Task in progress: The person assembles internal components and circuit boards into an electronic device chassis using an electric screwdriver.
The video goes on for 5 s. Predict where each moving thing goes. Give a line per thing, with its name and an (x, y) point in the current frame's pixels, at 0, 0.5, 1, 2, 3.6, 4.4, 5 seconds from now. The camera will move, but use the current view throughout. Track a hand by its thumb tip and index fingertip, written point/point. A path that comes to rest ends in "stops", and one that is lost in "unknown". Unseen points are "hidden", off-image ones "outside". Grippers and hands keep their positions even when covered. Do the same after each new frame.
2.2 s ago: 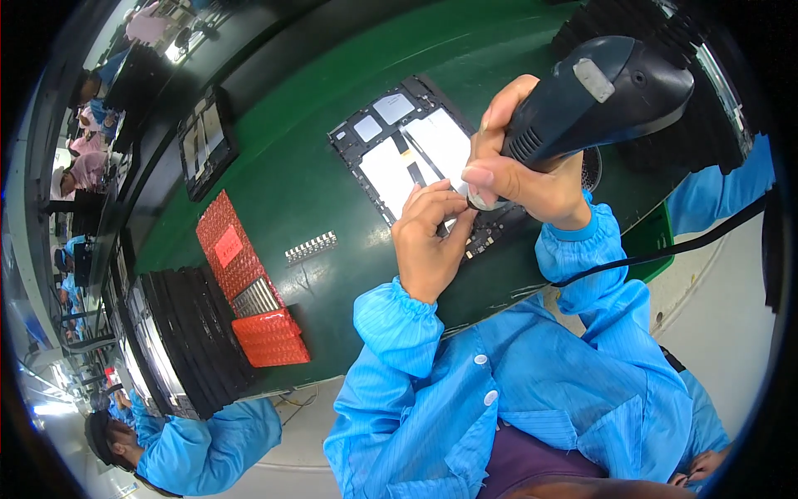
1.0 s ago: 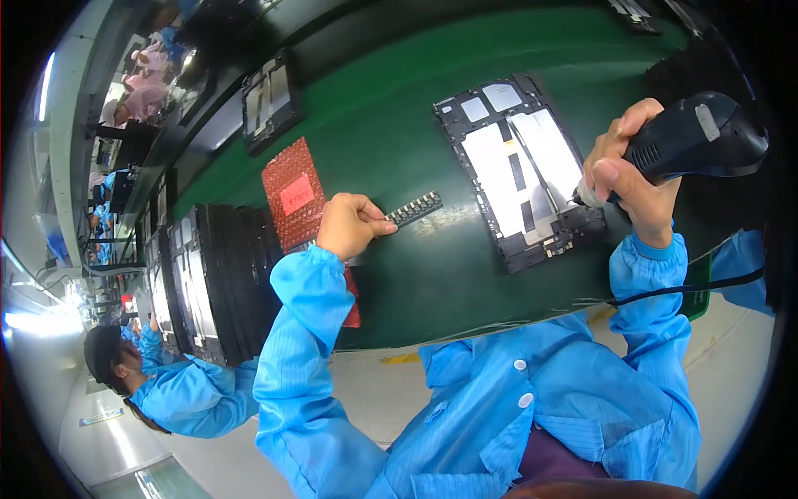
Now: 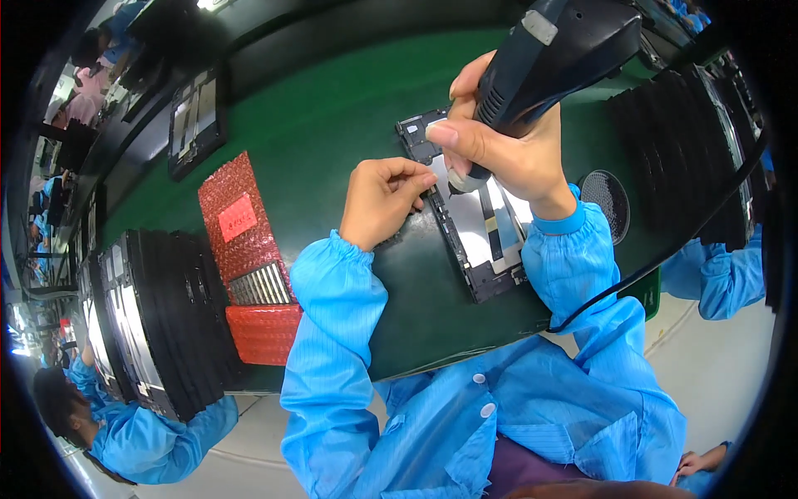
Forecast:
black electric screwdriver: (536, 72) (485, 68) (471, 72) (498, 67) (502, 67) (478, 68) (470, 69)
left hand: (430, 181)/(431, 179) (426, 182)/(412, 174) (425, 180)/(414, 176) (434, 199)/(424, 193) (421, 198)/(419, 182) (417, 175)/(417, 184) (421, 179)/(424, 188)
right hand: (432, 132)/(452, 86) (396, 138)/(412, 99) (392, 144)/(405, 106) (401, 142)/(416, 99) (404, 137)/(419, 95) (392, 138)/(409, 99) (390, 141)/(406, 109)

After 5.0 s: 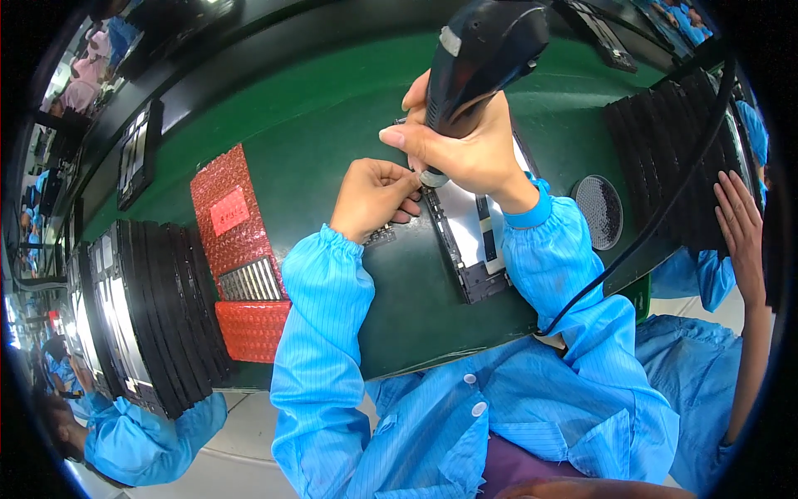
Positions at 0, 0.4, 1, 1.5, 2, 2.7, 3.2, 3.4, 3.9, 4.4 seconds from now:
black electric screwdriver: (474, 69) (463, 84) (663, 163) (643, 157) (637, 156) (547, 121) (546, 125) (548, 147) (661, 148) (467, 216)
black tablet chassis with silver panels: (468, 215) (468, 215) (468, 215) (490, 220) (501, 223) (503, 254) (505, 256) (512, 264) (510, 179) (400, 26)
left hand: (416, 177)/(418, 187) (414, 177)/(412, 188) (388, 131)/(374, 134) (426, 148)/(403, 132) (423, 150)/(406, 136) (444, 166)/(445, 152) (443, 165)/(445, 151) (420, 176)/(419, 164) (473, 269)/(482, 246) (384, 67)/(372, 46)
right hand: (389, 137)/(406, 105) (389, 139)/(412, 112) (621, 159)/(630, 150) (597, 169)/(607, 156) (592, 169)/(602, 156) (456, 170)/(473, 135) (448, 182)/(468, 149) (445, 195)/(467, 163) (586, 148)/(598, 123) (476, 270)/(481, 198)

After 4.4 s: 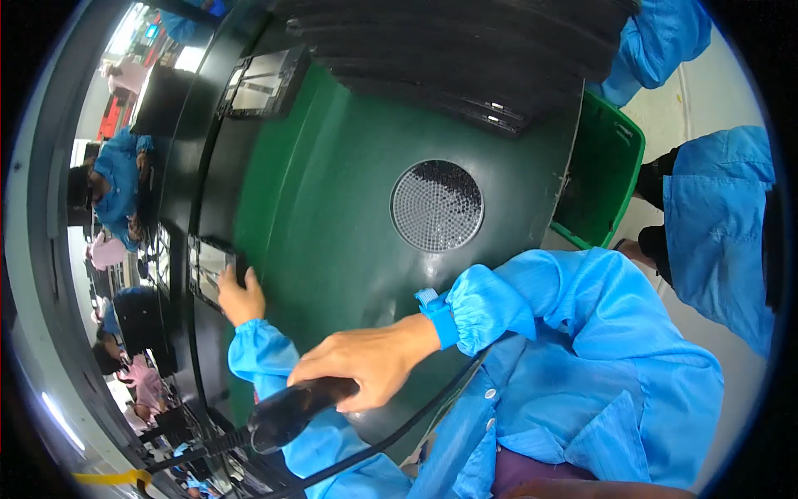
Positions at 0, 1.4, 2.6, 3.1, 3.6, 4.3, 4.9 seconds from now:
black electric screwdriver: (297, 409) (345, 170) (374, 128) (366, 135) (371, 145) (236, 321) (234, 316)
black tablet chassis with silver panels: (214, 272) (217, 331) stops
strip of small circuit boards: (335, 394) (335, 394) (362, 384) (354, 383) (353, 385) (325, 416) (325, 416)
left hand: (250, 271)/(233, 267) (415, 359)/(389, 347) (363, 400)/(352, 400) (359, 400)/(350, 400) (357, 400)/(350, 406) (323, 320)/(327, 316) (326, 317)/(327, 314)
right hand: (345, 407)/(296, 391) (377, 132)/(293, 178) (403, 140)/(354, 153) (399, 145)/(354, 158) (400, 157)/(346, 172) (238, 328)/(237, 324) (224, 317)/(230, 316)

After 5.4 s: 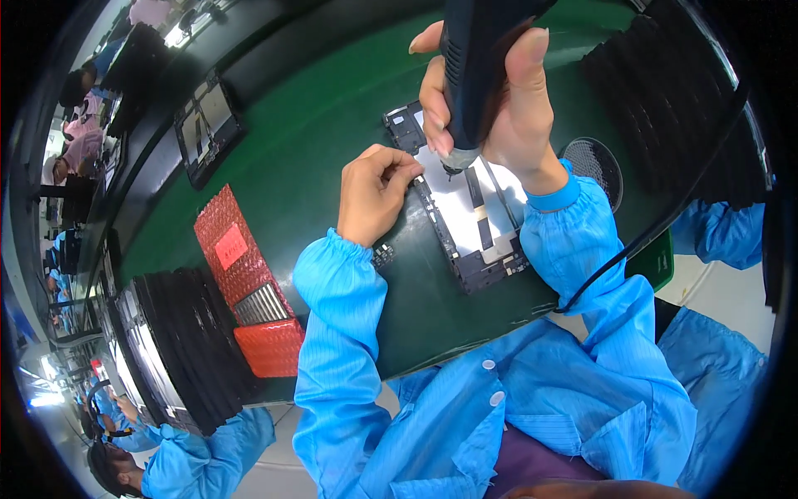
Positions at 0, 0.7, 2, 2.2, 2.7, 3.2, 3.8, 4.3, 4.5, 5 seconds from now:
black electric screwdriver: (479, 60) (465, 52) (406, 63) (403, 60) (438, 54) (684, 123) (658, 114) (673, 121) (638, 97) (440, 102)
black tablet chassis with silver panels: (464, 200) (464, 200) (464, 200) (464, 200) (464, 200) (501, 207) (510, 227) (510, 227) (503, 224) (489, 241)
left hand: (414, 170)/(411, 167) (418, 183)/(413, 168) (409, 165)/(403, 166) (409, 164)/(403, 166) (406, 146)/(391, 132) (442, 106)/(427, 104) (443, 123)/(433, 127) (439, 125)/(431, 128) (443, 124)/(433, 125) (446, 130)/(441, 123)
right hand: (564, 40)/(410, 46) (537, 35)/(395, 45) (451, 58)/(362, 82) (437, 65)/(364, 87) (476, 72)/(399, 71) (708, 151)/(638, 90) (679, 149)/(613, 108) (698, 147)/(626, 96) (698, 114)/(575, 45) (496, 101)/(378, 117)

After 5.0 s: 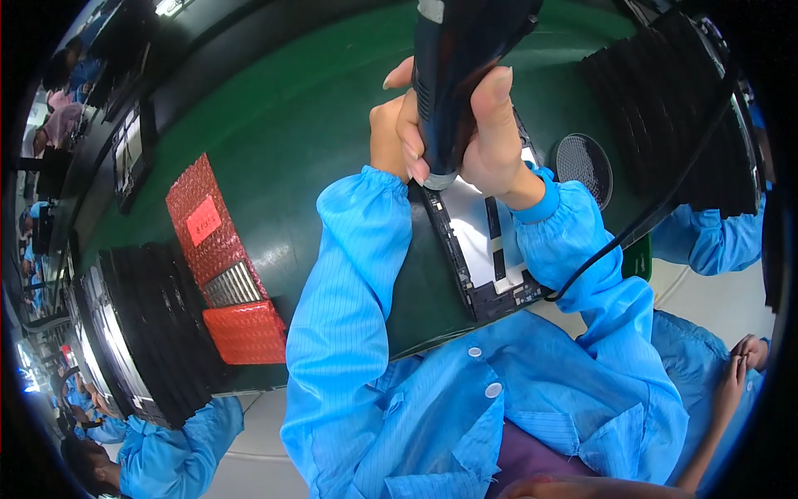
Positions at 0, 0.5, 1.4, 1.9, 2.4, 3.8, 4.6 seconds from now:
black electric screwdriver: (459, 72) (467, 71) (637, 82) (533, 122) (564, 109) (659, 123) (659, 122)
black tablet chassis with silver panels: (480, 225) (480, 222) (432, 61) (300, 16) stops
black tablet chassis with silver panels: hidden hidden hidden hidden (135, 328) (469, 170) (507, 160)
left hand: (443, 111)/(438, 105) (440, 118)/(436, 106) (422, 149)/(411, 116) (259, 165)/(248, 147) (112, 368)/(105, 370) (458, 255)/(437, 231) (495, 265)/(517, 233)
right hand: (523, 75)/(387, 83) (514, 95)/(394, 103) (668, 117)/(568, 51) (476, 164)/(488, 96) (513, 135)/(523, 71) (611, 128)/(625, 109) (614, 130)/(626, 113)

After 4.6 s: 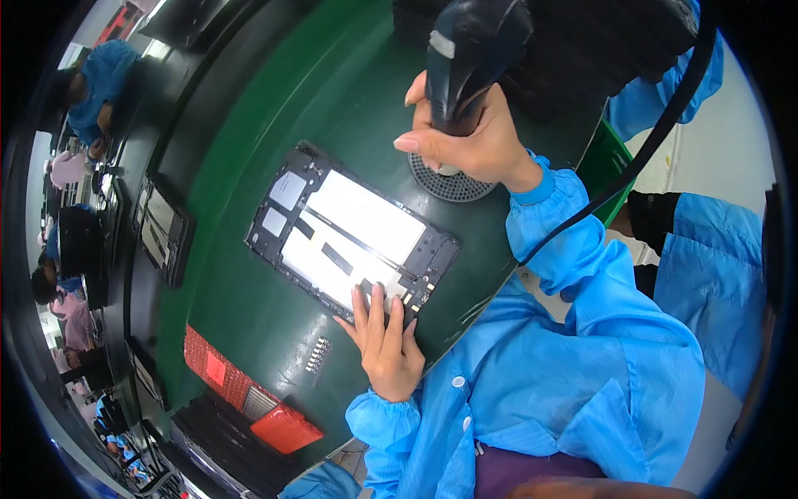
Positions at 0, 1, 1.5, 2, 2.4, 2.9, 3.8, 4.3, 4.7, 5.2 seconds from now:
black electric screwdriver: (466, 65) (481, 43) (325, 104) (195, 194) (211, 196) (211, 215) (232, 232) (206, 267) outside (452, 9)
strip of small circuit boards: (318, 356) (328, 346) (326, 337) stops
left hand: (406, 325)/(400, 296) (327, 370)/(312, 366) (318, 358)/(314, 360) (302, 270)/(303, 265) (307, 249)/(306, 247) (307, 249)/(303, 246) (299, 252)/(296, 247) (281, 255)/(280, 246) (292, 258)/(265, 245) (297, 266)/(250, 233)
right hand: (405, 147)/(410, 106) (414, 118)/(407, 75) (293, 231)/(263, 163) (210, 295)/(194, 250) (221, 276)/(192, 239) (224, 291)/(203, 252) (241, 304)/(221, 260) (222, 308)/(206, 255) (356, 73)/(367, 39) (399, 63)/(407, 35)

